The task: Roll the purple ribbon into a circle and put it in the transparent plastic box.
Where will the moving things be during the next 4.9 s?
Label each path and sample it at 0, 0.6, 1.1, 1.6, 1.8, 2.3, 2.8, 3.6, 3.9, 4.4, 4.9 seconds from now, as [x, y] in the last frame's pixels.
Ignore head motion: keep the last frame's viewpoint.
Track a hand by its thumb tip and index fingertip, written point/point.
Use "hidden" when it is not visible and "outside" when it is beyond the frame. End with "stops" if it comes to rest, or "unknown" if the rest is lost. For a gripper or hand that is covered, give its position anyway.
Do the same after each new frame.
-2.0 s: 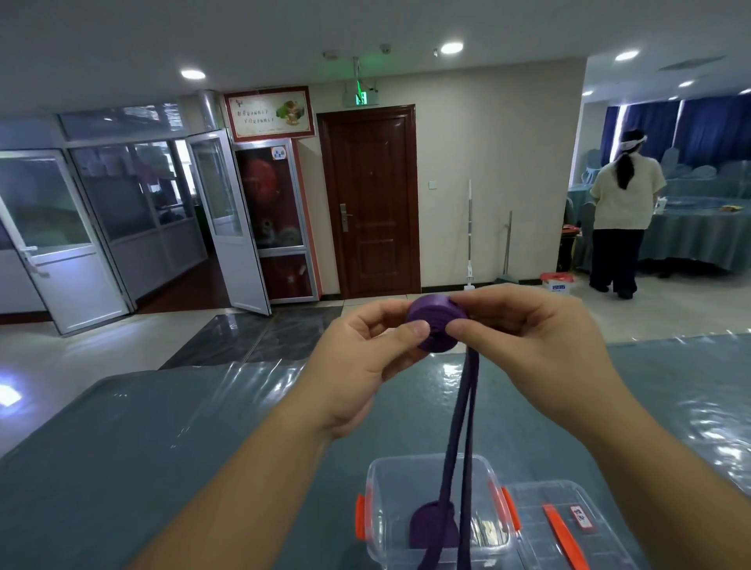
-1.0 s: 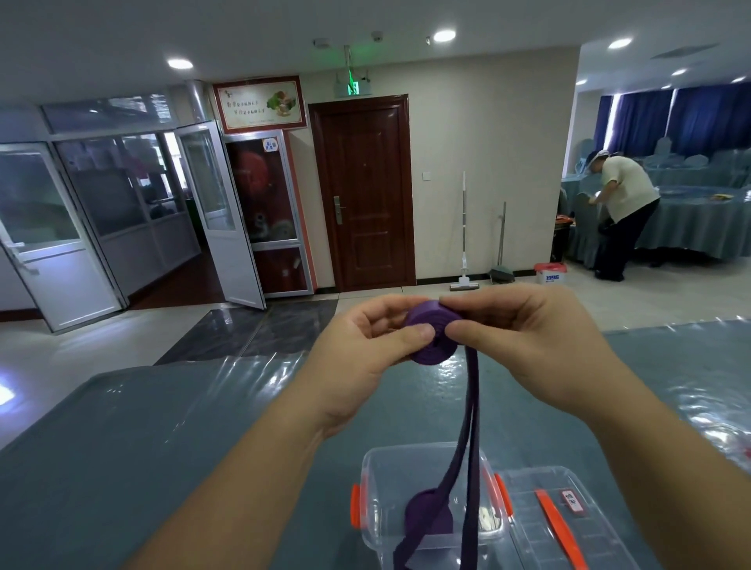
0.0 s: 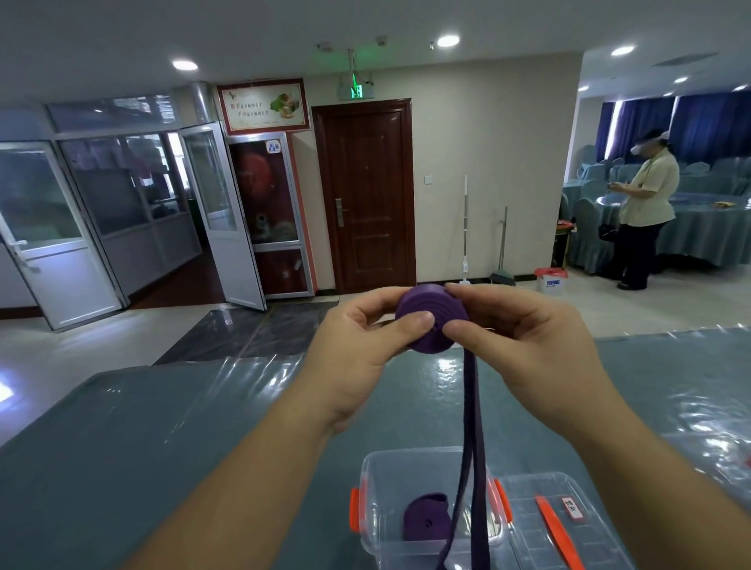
purple ribbon: [431, 320] [438, 342] [433, 338] [429, 322] [426, 336] [425, 322] [430, 322] [429, 335] [429, 323] [423, 346] [430, 332]
left hand: [429, 322]/[429, 294] [437, 343]/[434, 319] [429, 339]/[431, 315] [430, 327]/[430, 298] [427, 341]/[431, 308] [426, 328]/[424, 295] [431, 335]/[425, 299] [434, 341]/[430, 308] [431, 330]/[424, 298] [426, 352]/[426, 316] [428, 335]/[426, 305]
right hand: [454, 330]/[446, 287] [461, 336]/[450, 303] [457, 331]/[450, 301] [462, 325]/[455, 290] [454, 336]/[444, 301] [463, 322]/[456, 287] [470, 326]/[460, 288] [469, 334]/[458, 299] [471, 324]/[461, 286] [453, 332]/[444, 302] [469, 324]/[461, 291]

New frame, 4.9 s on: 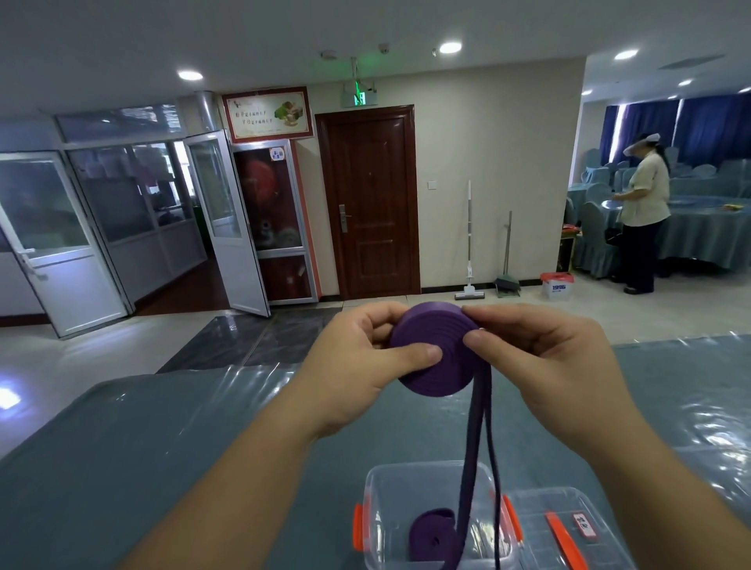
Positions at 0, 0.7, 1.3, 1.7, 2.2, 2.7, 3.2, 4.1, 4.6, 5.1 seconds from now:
purple ribbon: [435, 350] [428, 353] [428, 359] [435, 367] [432, 355] [435, 360] [440, 380] [443, 371] [448, 385] [450, 392]
left hand: [433, 353]/[431, 320] [430, 353]/[428, 315] [429, 367]/[424, 329] [432, 375]/[431, 328] [431, 355]/[428, 319] [430, 370]/[425, 330] [439, 382]/[436, 341] [439, 369]/[432, 335] [442, 378]/[439, 345] [437, 389]/[440, 351]
right hand: [477, 342]/[468, 308] [474, 347]/[460, 307] [474, 347]/[461, 311] [480, 350]/[466, 318] [484, 347]/[471, 307] [490, 351]/[475, 312] [479, 358]/[469, 325] [494, 355]/[481, 317] [492, 360]/[480, 324] [494, 357]/[482, 332]

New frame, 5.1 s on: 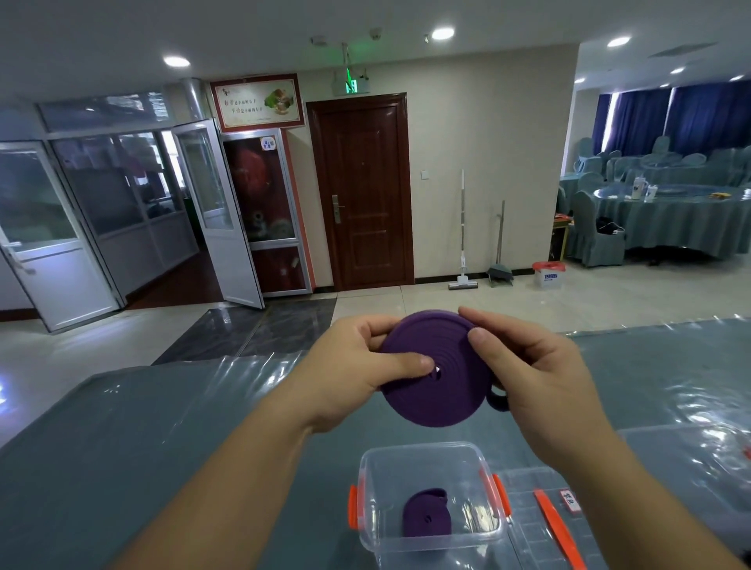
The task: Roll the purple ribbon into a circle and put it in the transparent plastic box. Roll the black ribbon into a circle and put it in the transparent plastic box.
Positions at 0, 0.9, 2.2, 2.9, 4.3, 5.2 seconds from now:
purple ribbon: [437, 369] [453, 401] [440, 500] [431, 533] [430, 504] [432, 507]
left hand: [424, 367]/[427, 331] [454, 399]/[450, 375] [411, 465]/[418, 473] [408, 510]/[408, 512] [428, 507]/[424, 490] outside
right hand: [478, 334]/[467, 310] [514, 389]/[506, 372] [459, 490]/[457, 475] [447, 509]/[441, 508] [461, 490]/[465, 492] outside

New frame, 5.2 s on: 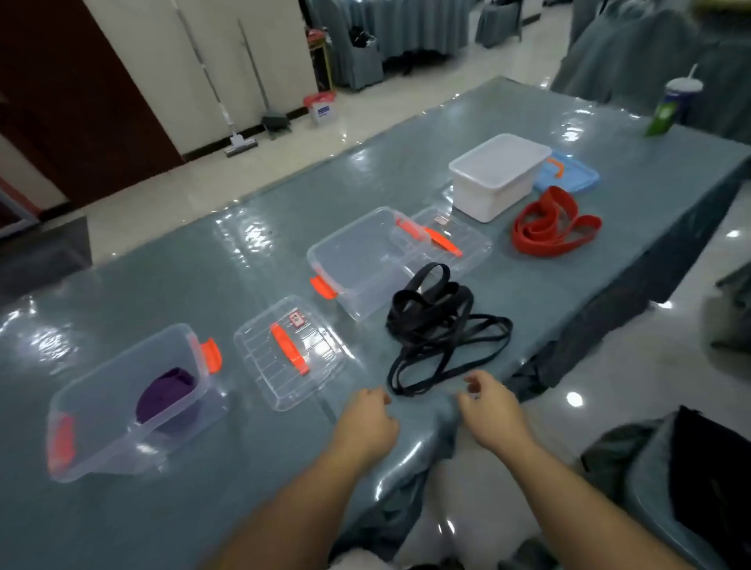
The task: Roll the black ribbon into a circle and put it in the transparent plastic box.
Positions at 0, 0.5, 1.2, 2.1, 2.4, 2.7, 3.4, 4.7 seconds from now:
black ribbon: [437, 329] [440, 323] [433, 346] [416, 276] [408, 231] [396, 180] [364, 117] [363, 75]
left hand: [389, 417]/[388, 400] [449, 342]/[446, 334] [406, 328]/[407, 321] [418, 167]/[415, 148] [428, 103]/[419, 80] [416, 33]/[409, 12] outside outside
right hand: [461, 389]/[464, 377] [500, 344]/[502, 338] [454, 302]/[444, 292] [447, 186]/[444, 175] [447, 88]/[431, 83] [420, 14]/[398, 40] [394, 11]/[381, 19] outside

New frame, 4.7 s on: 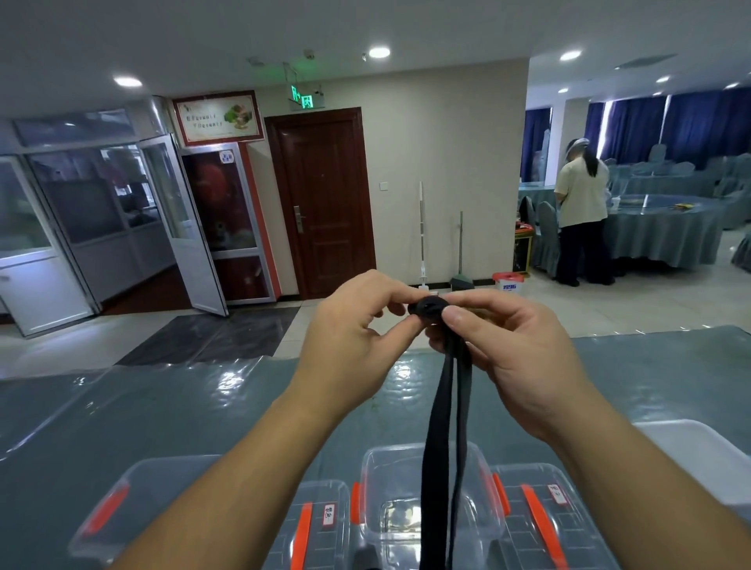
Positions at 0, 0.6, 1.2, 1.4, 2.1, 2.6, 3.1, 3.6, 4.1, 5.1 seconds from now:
black ribbon: [444, 335] [439, 327] [429, 326] [420, 326] [423, 310] [417, 299] [419, 297] [417, 282] [418, 276] [414, 268]
left hand: [420, 310]/[423, 297] [419, 319]/[432, 283] [418, 325]/[419, 304] [410, 330]/[419, 297] [422, 322]/[423, 294] [420, 306]/[419, 290] [407, 298]/[413, 285] [407, 291]/[415, 276] [409, 280]/[416, 267] [405, 269]/[410, 255]
right hand: [456, 315]/[439, 300] [444, 309]/[445, 294] [434, 335]/[434, 310] [428, 332]/[421, 309] [434, 318]/[421, 291] [433, 313]/[421, 281] [437, 308]/[424, 278] [436, 290]/[426, 258] [437, 284]/[424, 247] [435, 278]/[427, 244]

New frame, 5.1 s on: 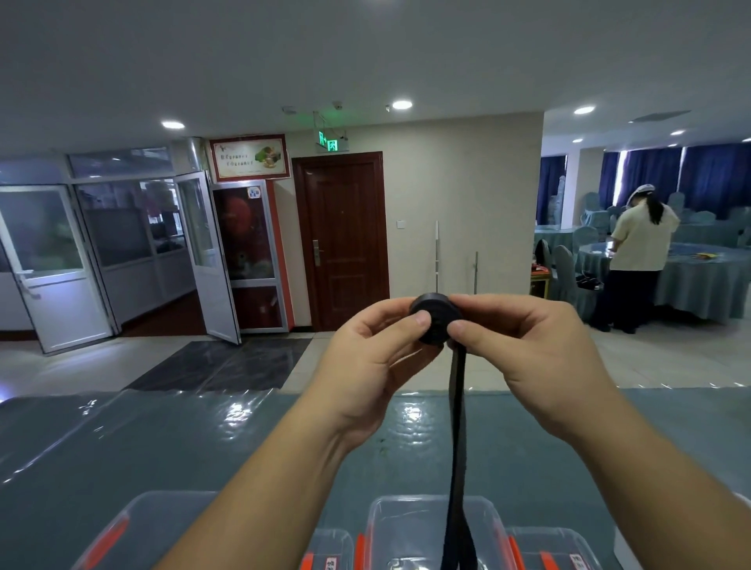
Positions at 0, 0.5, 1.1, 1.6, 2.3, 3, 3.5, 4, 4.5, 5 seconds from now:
black ribbon: [435, 319] [437, 352] [439, 341] [436, 330] [439, 346] [435, 322] [437, 325] [441, 336] [441, 334] [445, 350]
left hand: [427, 320]/[431, 305] [430, 354]/[433, 335] [433, 345]/[434, 323] [426, 332]/[432, 311] [440, 347]/[433, 329] [429, 326]/[433, 309] [431, 333]/[431, 318] [435, 342]/[436, 322] [427, 333]/[431, 318] [438, 355]/[437, 333]
right hand: [456, 330]/[448, 297] [453, 355]/[455, 332] [457, 349]/[454, 314] [459, 336]/[453, 305] [459, 356]/[449, 321] [456, 335]/[453, 296] [461, 338]/[455, 296] [467, 344]/[455, 308] [467, 340]/[461, 309] [470, 357]/[460, 318]

